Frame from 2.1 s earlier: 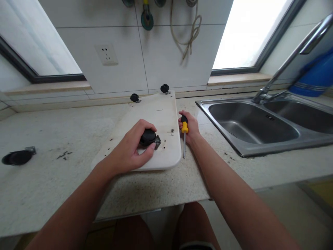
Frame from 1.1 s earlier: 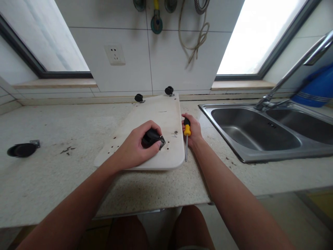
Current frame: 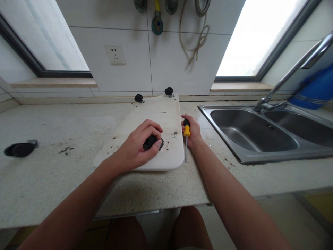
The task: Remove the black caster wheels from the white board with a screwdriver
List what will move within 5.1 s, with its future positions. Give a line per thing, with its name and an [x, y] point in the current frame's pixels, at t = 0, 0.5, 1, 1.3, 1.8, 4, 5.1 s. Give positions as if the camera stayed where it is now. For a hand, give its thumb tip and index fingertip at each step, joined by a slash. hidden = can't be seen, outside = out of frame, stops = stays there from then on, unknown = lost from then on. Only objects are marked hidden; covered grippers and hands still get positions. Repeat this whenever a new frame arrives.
left hand: [159, 140]/[160, 142] [160, 140]/[160, 142] [159, 143]/[163, 140] [159, 143]/[162, 141] [158, 141]/[160, 141] [141, 126]/[143, 121] [163, 138]/[161, 141]

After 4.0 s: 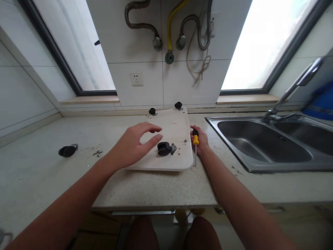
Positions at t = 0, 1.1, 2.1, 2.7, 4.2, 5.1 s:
left hand: [161, 134]/[161, 130] [176, 145]/[173, 147] [170, 146]/[167, 147] [169, 145]/[166, 148] [172, 144]/[166, 146] [174, 147]/[171, 148]

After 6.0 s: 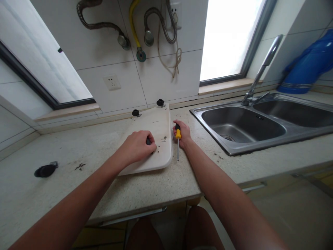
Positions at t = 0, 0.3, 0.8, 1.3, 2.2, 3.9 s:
black caster wheel: [149, 142] [149, 144] [149, 146] [149, 148] [148, 149] [159, 147]
left hand: [153, 145]/[152, 146] [153, 145]/[151, 145] [152, 144]/[151, 145] [149, 144]/[150, 145] [77, 166]/[76, 166] [148, 149]/[149, 136]

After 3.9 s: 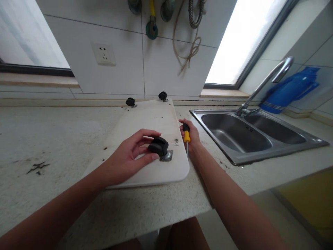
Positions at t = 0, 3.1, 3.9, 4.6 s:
yellow and black screwdriver: [187, 138] [153, 109] [155, 111] [157, 114]
black caster wheel: [159, 147] [156, 141] [155, 136] [153, 138]
left hand: [159, 155]/[160, 136] [147, 144]/[142, 139] [148, 144]/[146, 135] [149, 145]/[147, 136]
right hand: [185, 115]/[181, 120] [183, 16]/[140, 42] [153, 57]/[136, 5] [153, 60]/[129, 2]

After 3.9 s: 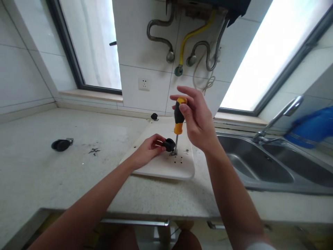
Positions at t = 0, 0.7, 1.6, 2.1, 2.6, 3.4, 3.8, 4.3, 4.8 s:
yellow and black screwdriver: [178, 126] [180, 128] [178, 132] [179, 131] [196, 120] [202, 174] [200, 173] stops
black caster wheel: [170, 146] [170, 147] [169, 148] [170, 147] [169, 145] [103, 132] [74, 143] [76, 144] [48, 155]
left hand: [167, 148]/[165, 142] [167, 149]/[166, 143] [167, 149]/[165, 144] [168, 149]/[165, 144] [167, 147]/[164, 141] [105, 134]/[97, 131] [74, 144]/[67, 140] [75, 145]/[72, 143] [50, 155]/[44, 154]
right hand: [181, 106]/[178, 89] [182, 108]/[177, 90] [175, 113]/[168, 98] [176, 113]/[169, 100] [209, 101]/[223, 85] [214, 160]/[214, 159] [213, 159]/[212, 158] stops

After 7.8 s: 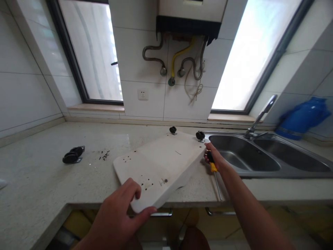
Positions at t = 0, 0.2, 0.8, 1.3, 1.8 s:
white board: [162, 163] [164, 166] [169, 154] [169, 153] [170, 145]
yellow and black screwdriver: [213, 168] [227, 183] [219, 227] [210, 234] [189, 226]
left hand: [151, 201]/[135, 204] [143, 200]/[134, 191] [136, 155]/[134, 148] [153, 150]/[147, 144] [155, 138]/[155, 133]
right hand: [204, 143]/[202, 147] [212, 152]/[209, 156] [209, 177]/[204, 182] [194, 175]/[188, 189] [179, 164]/[170, 180]

